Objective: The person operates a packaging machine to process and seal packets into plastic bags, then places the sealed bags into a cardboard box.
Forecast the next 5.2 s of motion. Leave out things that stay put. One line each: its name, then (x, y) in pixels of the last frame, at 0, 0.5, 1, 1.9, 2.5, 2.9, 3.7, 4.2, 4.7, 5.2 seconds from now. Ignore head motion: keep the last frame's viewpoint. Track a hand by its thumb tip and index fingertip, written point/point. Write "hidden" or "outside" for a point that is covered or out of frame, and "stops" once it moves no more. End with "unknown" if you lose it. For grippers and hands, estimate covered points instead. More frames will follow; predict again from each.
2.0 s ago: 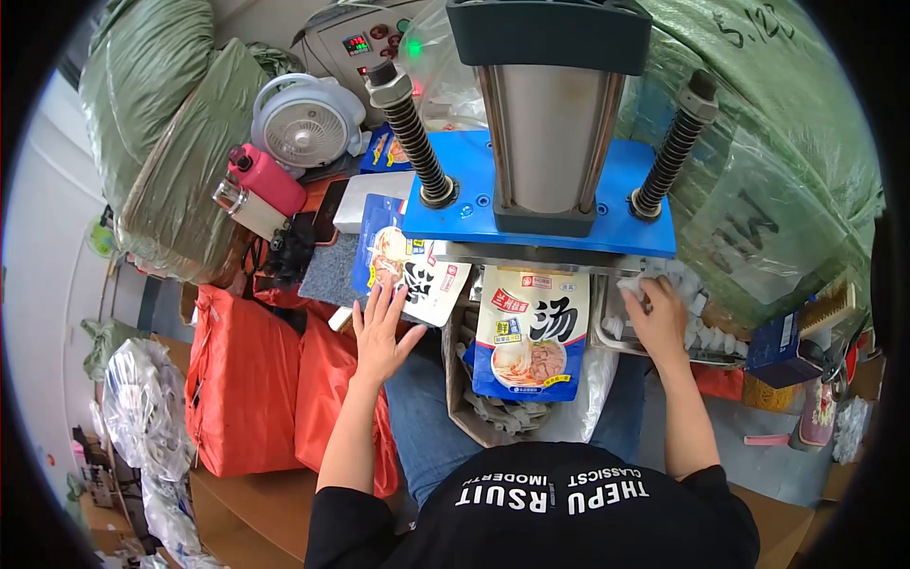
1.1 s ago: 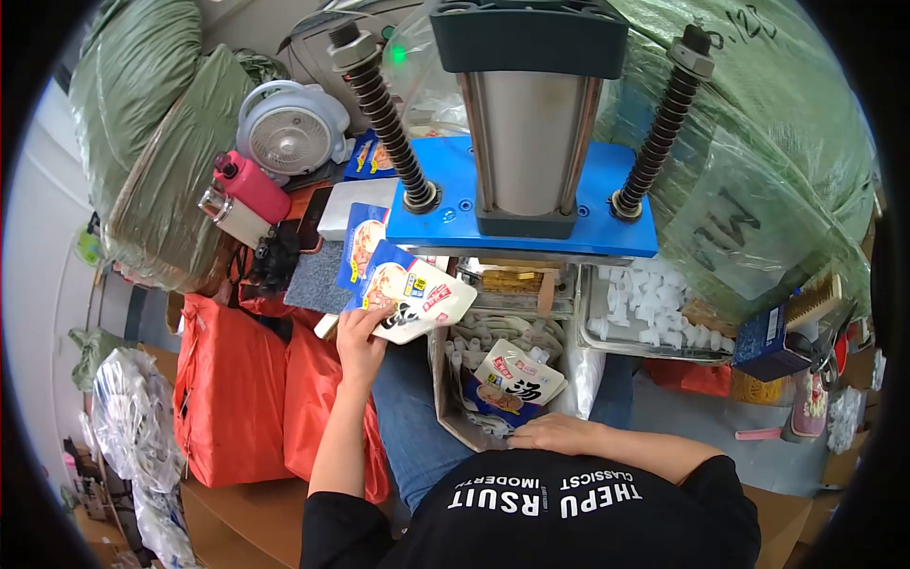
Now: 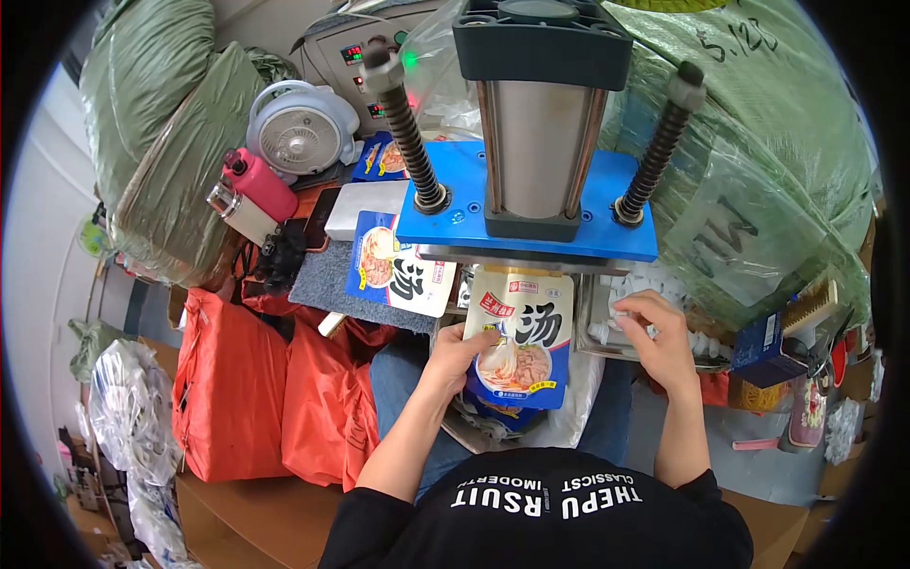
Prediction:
blue and white soup pouch: (520, 339) (509, 378) (509, 378) (509, 378) (509, 378) hidden hidden hidden hidden hidden
blue and white soup pouch: (401, 267) (409, 293) (464, 341) (519, 340) (510, 400) stops
clear plastic bag of pouches: (515, 421) (515, 421) (515, 421) (515, 421) (495, 421) (504, 410) (515, 404) (510, 394) stops
white plastic spout: (620, 312) (601, 324) (567, 341) hidden hidden hidden hidden hidden hidden hidden
left hand: (495, 332)/(498, 328) (401, 332)/(398, 311) (445, 369)/(441, 361) (492, 329)/(495, 325) (443, 378)/(431, 366) (397, 372)/(403, 378) (489, 360)/(489, 344) (468, 366)/(454, 335) (343, 371)/(340, 357) (396, 334)/(403, 328)
right hand: (614, 330)/(612, 304) (605, 328)/(603, 313) (576, 333)/(574, 327) (508, 402)/(504, 375) (511, 454)/(513, 442) (608, 355)/(608, 355) (556, 386)/(552, 380) (564, 371)/(565, 369) (659, 385)/(657, 382) (623, 373)/(621, 368)

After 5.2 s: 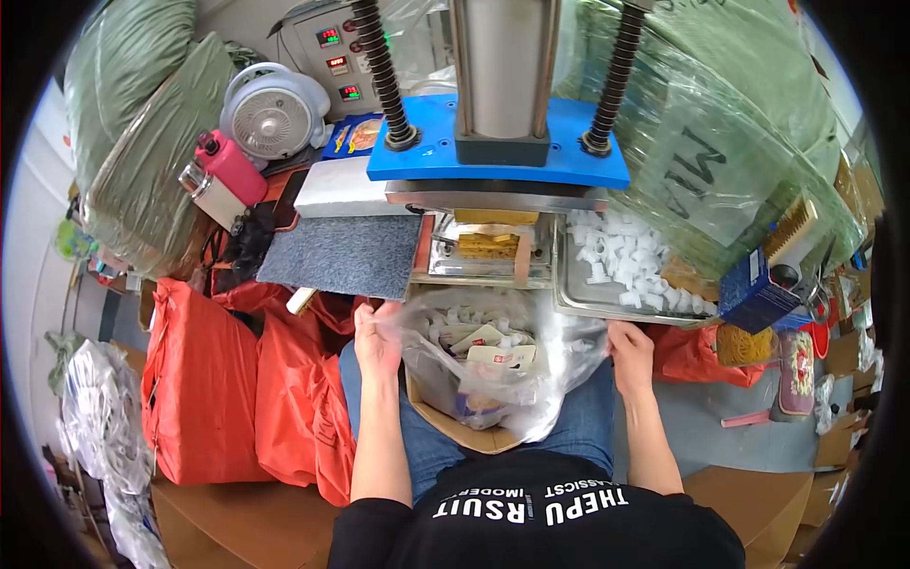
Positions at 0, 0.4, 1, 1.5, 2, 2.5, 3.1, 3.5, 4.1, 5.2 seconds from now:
left hand: (367, 305)/(374, 299) (495, 348)/(490, 319) (484, 335)/(485, 320) (462, 356)/(458, 353) (485, 336)/(485, 334) (461, 344)/(457, 347) (495, 321)/(495, 323) (490, 325)/(490, 328) (489, 335)/(481, 335) (477, 349)/(470, 355)
right hand: (608, 333)/(605, 328) (517, 359)/(509, 353) (480, 325)/(486, 326) (466, 345)/(470, 332) (495, 315)/(489, 328) (488, 310)/(500, 313) (503, 323)/(510, 327) (500, 330)/(493, 325) (496, 324)/(493, 321) (506, 335)/(508, 331)

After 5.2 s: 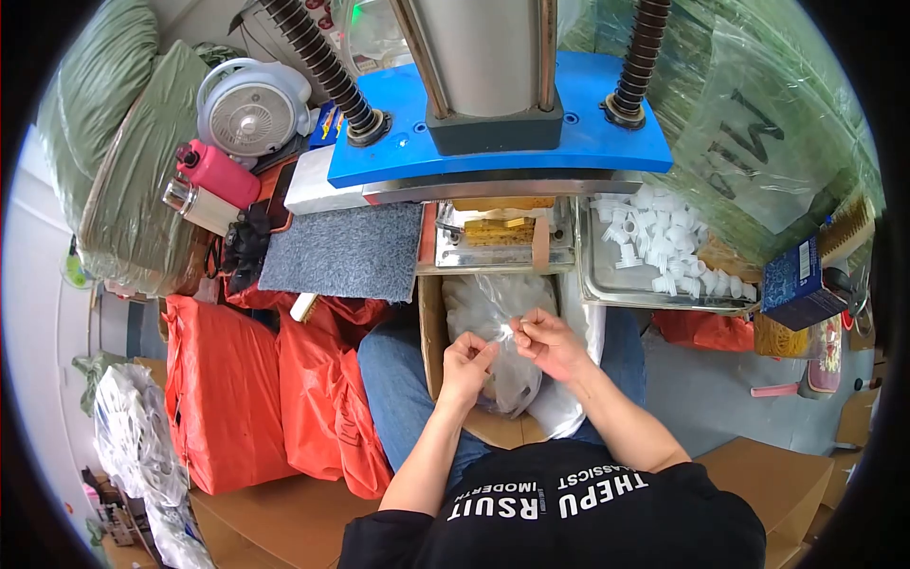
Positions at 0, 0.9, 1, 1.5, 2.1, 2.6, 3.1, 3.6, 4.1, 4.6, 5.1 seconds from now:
clear plastic bag of pouches: (498, 346) (496, 349) (502, 361) (490, 385) (190, 543) outside (296, 567) hidden hidden hidden hidden
empty clear plastic bag: hidden hidden hidden hidden hidden hidden (553, 337) (553, 337) (591, 351) (606, 349) (608, 359)
left hand: (496, 344)/(489, 351) (500, 399)/(486, 405) (494, 449)/(482, 450) (494, 473)/(490, 463) outside/(137, 560) outside outside (329, 450)/(329, 441) (568, 416)/(561, 394) (557, 404)/(550, 390) (553, 407)/(546, 389)
right hand: (527, 329)/(528, 325) (537, 280)/(536, 276) (531, 250)/(533, 241) (521, 309)/(522, 302) (265, 256)/(260, 242) outside (329, 466)/(334, 461) (608, 315)/(607, 310) (685, 344)/(670, 340) (731, 324)/(704, 315) (674, 357)/(635, 372)

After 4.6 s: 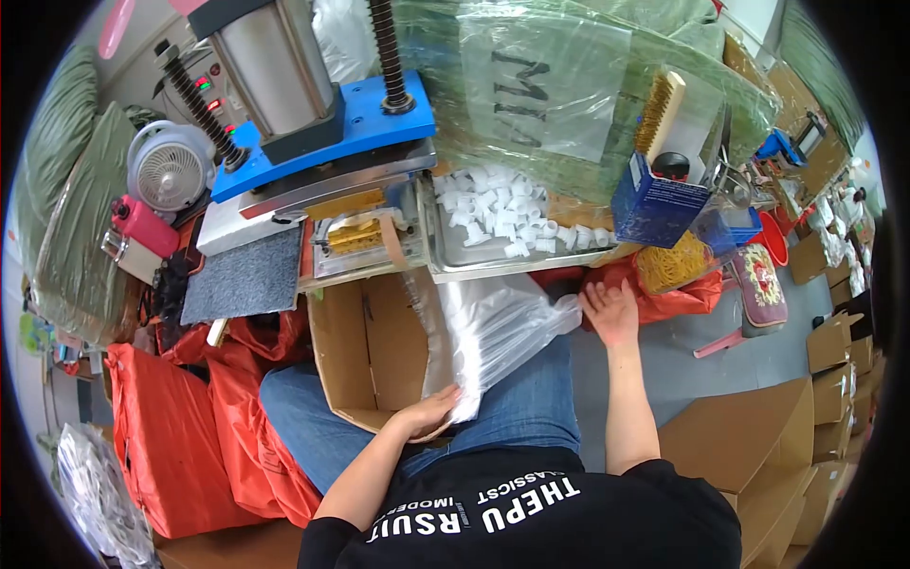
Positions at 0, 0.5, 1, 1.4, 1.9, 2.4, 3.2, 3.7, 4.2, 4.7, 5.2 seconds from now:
empty clear plastic bag: (498, 334) (501, 341) (505, 342) (466, 339) (464, 352) (407, 369) (398, 363) (400, 353) (407, 356) (396, 348) (409, 348)
left hand: (460, 393)/(456, 386) (457, 397)/(451, 385) (482, 391)/(475, 351) (447, 343)/(445, 341) (408, 350)/(419, 348) (345, 400)/(343, 388) (339, 381)/(322, 368) (301, 319)/(301, 314) (324, 291)/(312, 275) (296, 290)/(299, 279) (323, 290)/(326, 276)
right hand: (615, 276)/(587, 277) (558, 319)/(524, 343) (557, 336)/(556, 343) (480, 357)/(496, 363) (490, 384)/(489, 362) (465, 446)/(464, 437) (472, 367)/(475, 356) (485, 282)/(487, 285) (510, 249)/(506, 240) (499, 248)/(492, 241) (489, 244)/(482, 237)

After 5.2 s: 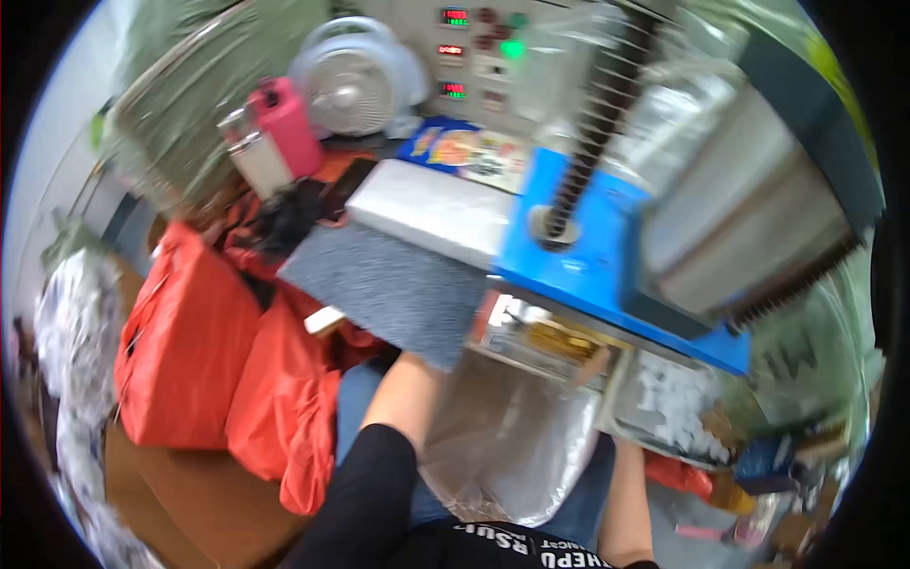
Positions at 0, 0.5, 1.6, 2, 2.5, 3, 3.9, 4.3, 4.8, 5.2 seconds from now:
loose red sack: (287, 401) (287, 401) (245, 405) (278, 390) (287, 382) (288, 374) (278, 375) (302, 441) stops
stack of soup pouches: hidden hidden (256, 412) hidden hidden hidden hidden (250, 449) outside (433, 564)
left hand: (455, 325)/(465, 311) (491, 437)/(494, 418) (250, 367)/(250, 358) (288, 368)/(290, 362) (318, 337)/(322, 332) (368, 264)/(374, 258) (304, 337)/(310, 329) (225, 447)/(218, 419) (324, 551)/(330, 511) (410, 543)/(383, 492)
right hand: (629, 383)/(624, 368) (639, 376)/(629, 366) (609, 431)/(607, 421) (604, 434)/(602, 424) (600, 438)/(598, 428) (615, 438)/(601, 430) (621, 439)/(609, 433) (578, 494)/(579, 481) (451, 545)/(439, 523) (470, 533)/(467, 513)

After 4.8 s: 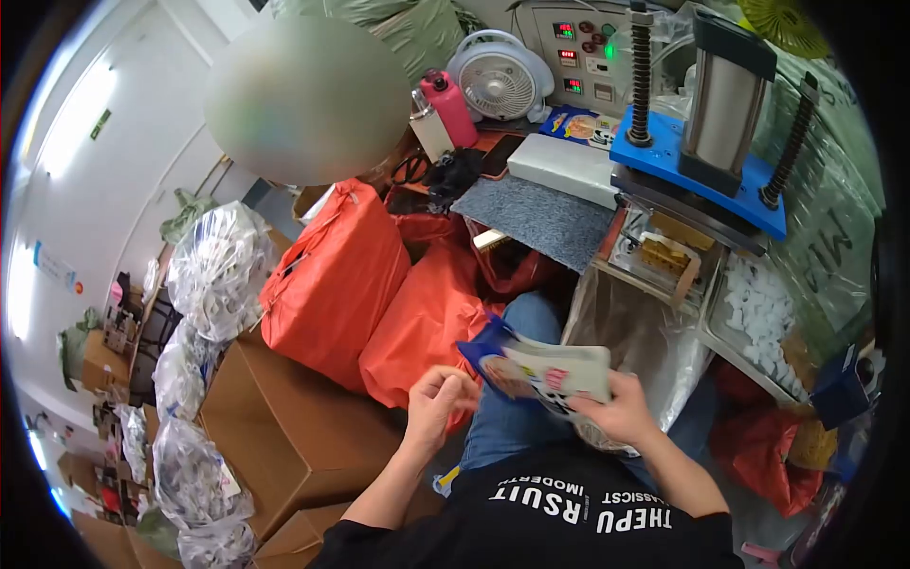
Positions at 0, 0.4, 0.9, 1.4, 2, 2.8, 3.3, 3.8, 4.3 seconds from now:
stack of soup pouches: (540, 373) (562, 400) (608, 375) (540, 187) (569, 176) (604, 138) stops
blue and white soup pouch: hidden hidden hidden hidden hidden (577, 221) (663, 342) (663, 293) (658, 294)
white plastic spout: hidden hidden hidden hidden hidden (748, 311) (700, 312) hidden hidden
left hand: (460, 404)/(472, 376) (531, 423)/(515, 381) (552, 400)/(547, 360) (493, 214)/(498, 180) (530, 206)/(512, 158) (571, 250)/(573, 241) (637, 345)/(637, 339) (649, 270)/(649, 273) (569, 236)/(570, 207)
right hand: (574, 407)/(568, 378) (586, 417)/(585, 403) (618, 394)/(620, 367) (648, 414)/(651, 394) (745, 343)/(752, 321) (751, 317)/(748, 302) (696, 321)/(695, 303) (728, 334)/(725, 323) (745, 335)/(749, 324)

